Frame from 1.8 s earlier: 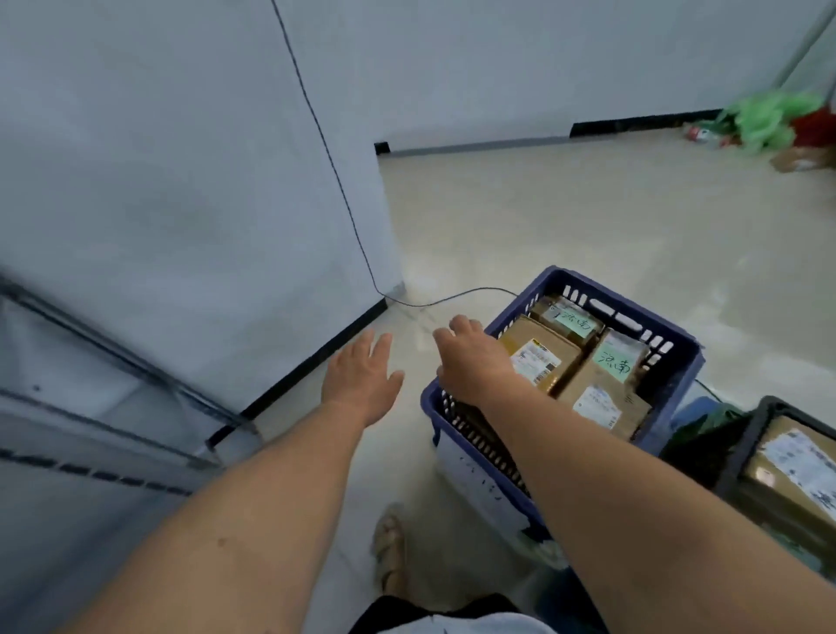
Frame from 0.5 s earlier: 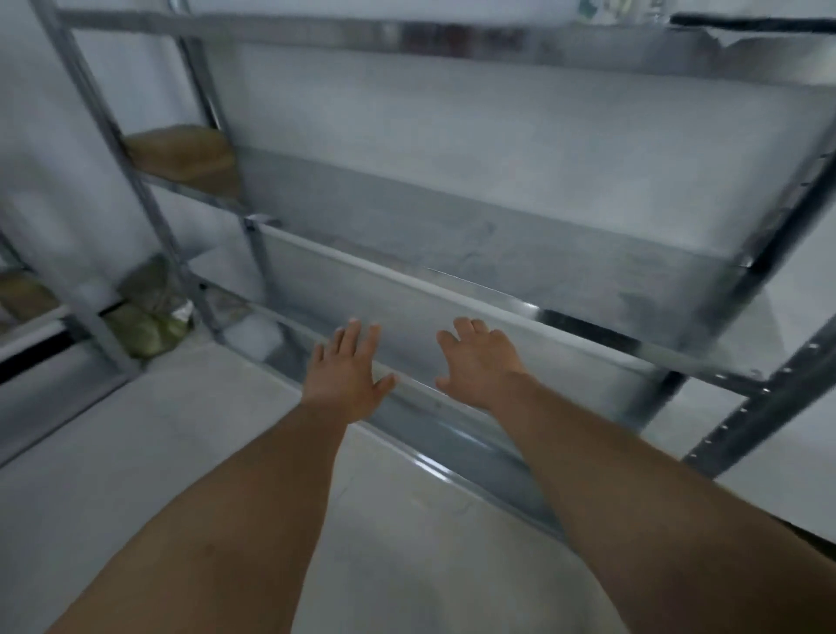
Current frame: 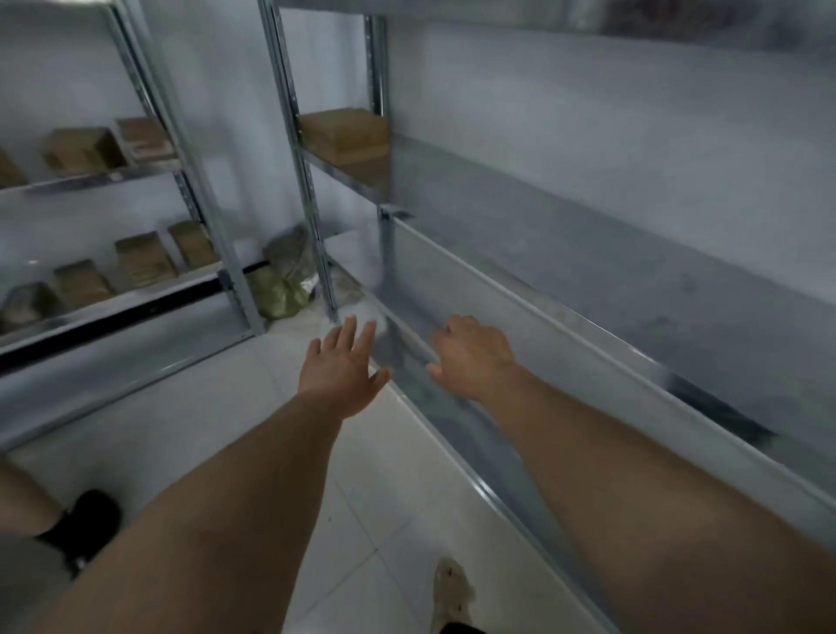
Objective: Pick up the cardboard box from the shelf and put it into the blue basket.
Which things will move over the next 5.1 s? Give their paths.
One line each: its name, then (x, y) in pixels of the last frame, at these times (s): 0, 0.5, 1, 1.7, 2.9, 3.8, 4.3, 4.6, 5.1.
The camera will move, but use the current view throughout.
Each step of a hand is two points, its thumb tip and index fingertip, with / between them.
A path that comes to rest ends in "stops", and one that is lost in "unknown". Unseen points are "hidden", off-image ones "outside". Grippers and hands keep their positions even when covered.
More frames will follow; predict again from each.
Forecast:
wide cardboard box: (350, 139) (350, 139) (350, 139) (350, 139) (355, 140) (397, 143) (424, 161) (439, 173) (476, 192)
left hand: (391, 360)/(370, 311) (365, 249)/(344, 212) (292, 193)/(277, 167) (295, 163)/(291, 149) (333, 114)/(336, 114) (370, 117)/(381, 117) (395, 118)/(404, 130) (406, 138)/(435, 110) (437, 181)/(435, 172)
right hand: (427, 361)/(440, 337) (374, 235)/(385, 220) (304, 183)/(318, 177) (313, 150)/(329, 149) (350, 125)/(364, 127) (384, 123)/(403, 142) (420, 151)/(445, 157) (417, 187)/(467, 157) (445, 212)/(446, 209)

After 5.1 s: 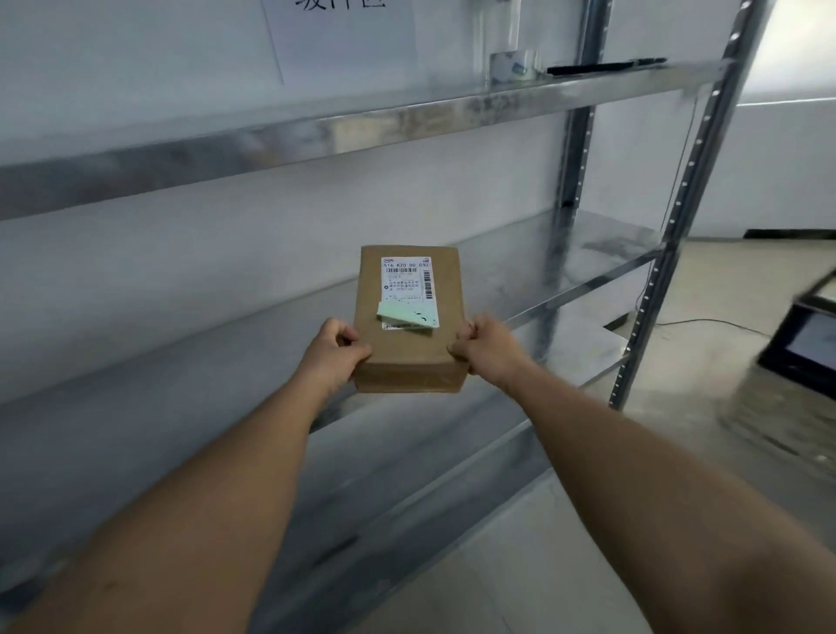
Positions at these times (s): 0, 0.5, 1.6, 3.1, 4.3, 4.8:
wide cardboard box: (410, 315) (531, 286) outside outside outside outside
left hand: (369, 344)/(359, 338) (496, 324)/(521, 308) (832, 272)/(826, 221) outside outside outside
right hand: (448, 346)/(457, 340) (567, 329)/(547, 308) outside outside outside outside

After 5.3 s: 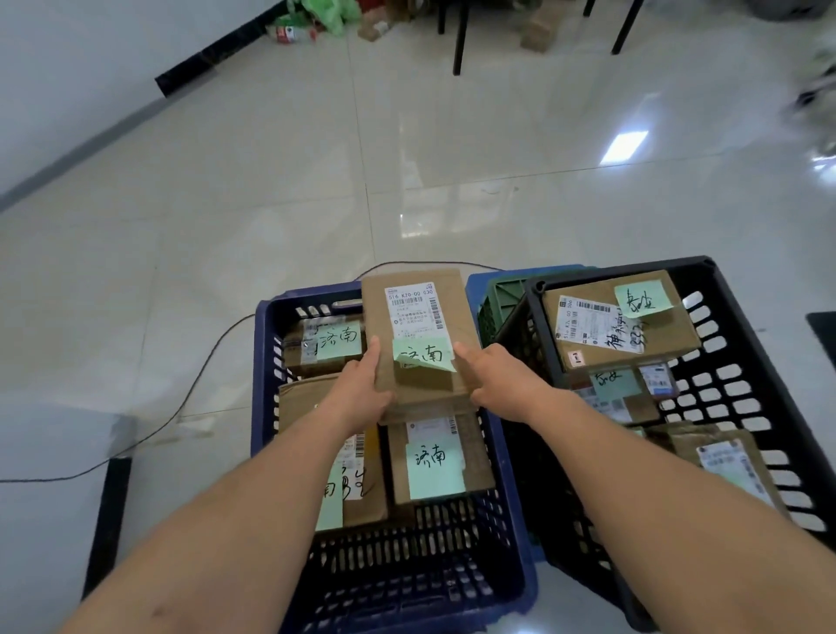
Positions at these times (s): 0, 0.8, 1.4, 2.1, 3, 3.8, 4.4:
left hand: (394, 394)/(372, 329) (265, 504)/(199, 436) unknown
right hand: (473, 388)/(453, 336) (334, 490)/(302, 450) unknown

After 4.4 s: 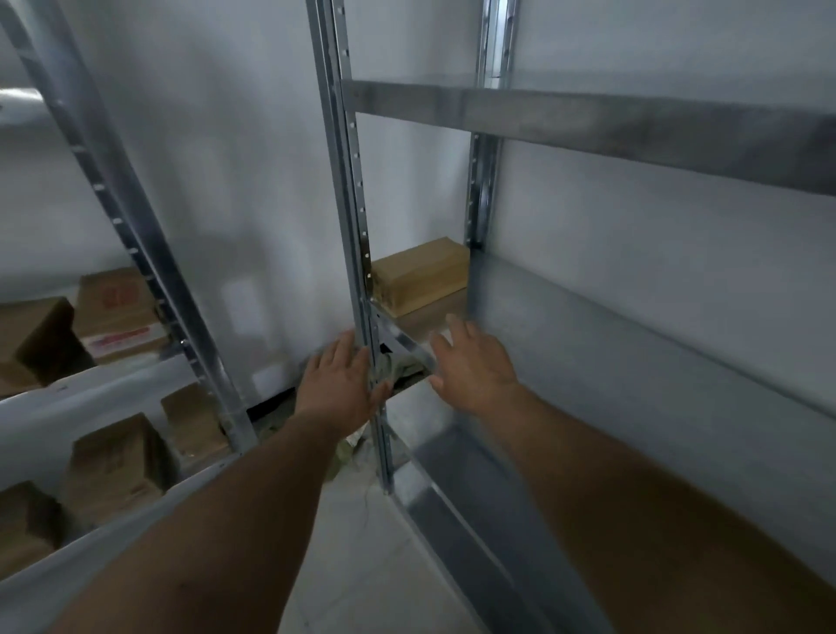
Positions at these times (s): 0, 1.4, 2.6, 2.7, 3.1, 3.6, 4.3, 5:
narrow cardboard box: (421, 276) (435, 275) outside outside hidden hidden hidden hidden
left hand: (391, 374)/(369, 333) (414, 277)/(425, 254) outside outside unknown
right hand: (429, 369)/(433, 328) (430, 278)/(454, 272) outside unknown

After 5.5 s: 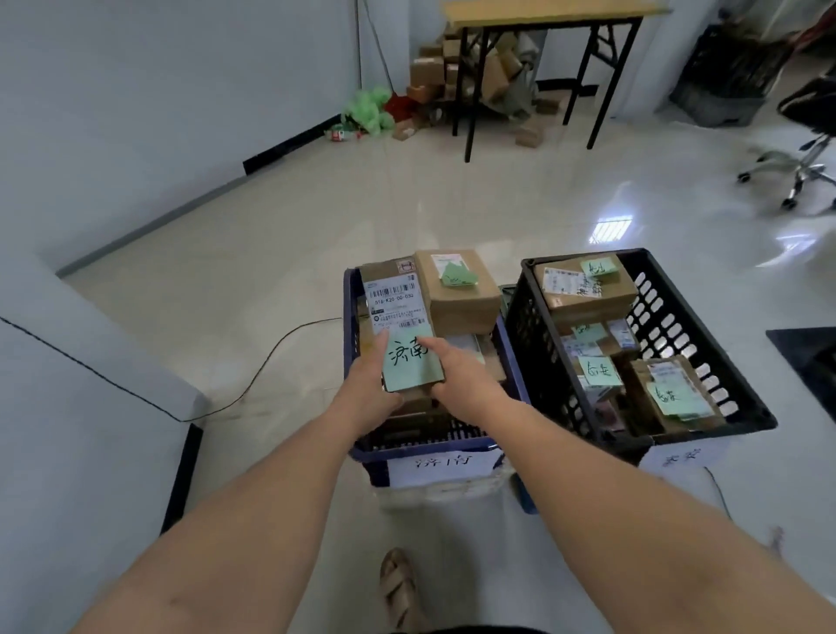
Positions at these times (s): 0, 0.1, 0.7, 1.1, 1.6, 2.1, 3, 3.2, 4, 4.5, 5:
wide cardboard box: (457, 289) (457, 289) (457, 289) (457, 289) (457, 289) (457, 289) (457, 289) (457, 289) (457, 289) (452, 289) (459, 321)
narrow cardboard box: (400, 327) (400, 332) (405, 338) (405, 332) (409, 339) (439, 382) (447, 422) stops
left hand: (407, 398)/(382, 328) (405, 395)/(383, 329) (423, 381)/(394, 337) (406, 339)/(382, 315) (390, 331)/(370, 300) (403, 388)/(385, 369) (408, 422)/(400, 420) (408, 428)/(400, 424) (407, 360)/(393, 354) (437, 293)/(430, 292) (435, 335)/(430, 326)
right hand: (437, 383)/(420, 334) (433, 383)/(418, 336) (443, 366)/(422, 338) (443, 349)/(454, 322) (445, 361)/(457, 347) (485, 374)/(487, 352) (480, 402)/(491, 399) (477, 404)/(489, 401) (488, 353)/(495, 346) (485, 289)/(490, 290) (496, 337)/(499, 313)

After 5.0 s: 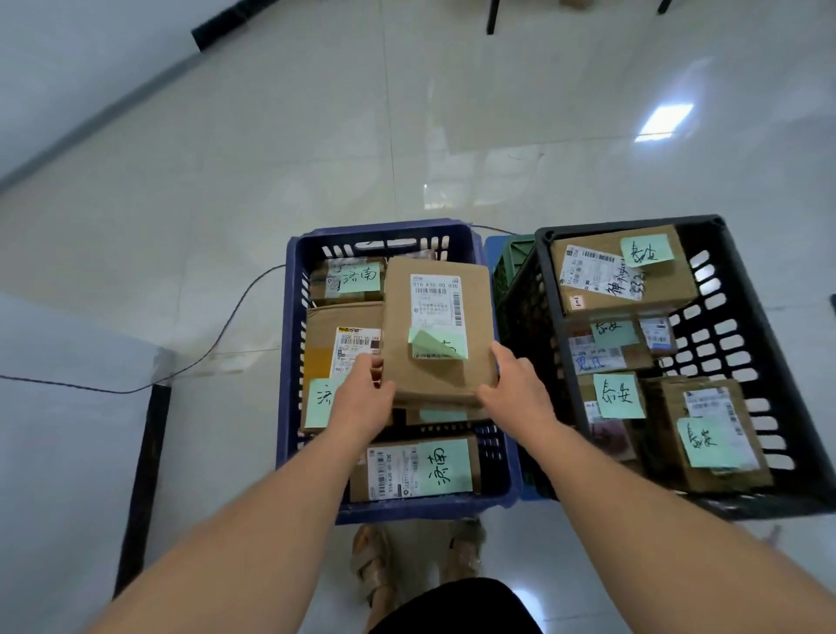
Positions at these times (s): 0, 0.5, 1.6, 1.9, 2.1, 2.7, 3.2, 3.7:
wide cardboard box: (438, 329) (446, 347) (438, 272) stops
left hand: (391, 378)/(388, 358) (400, 381)/(394, 358) (417, 317)/(392, 264) (409, 304)/(385, 261) (409, 298)/(385, 258) (366, 416)/(360, 375) (395, 416)/(394, 373) (451, 418)/(448, 364)
right hand: (479, 383)/(490, 338) (485, 371)/(505, 349) (461, 315)/(469, 265) (450, 303)/(455, 267) (448, 299)/(452, 260) (402, 414)/(397, 397) (432, 433)/(420, 405) (483, 427)/(480, 398)

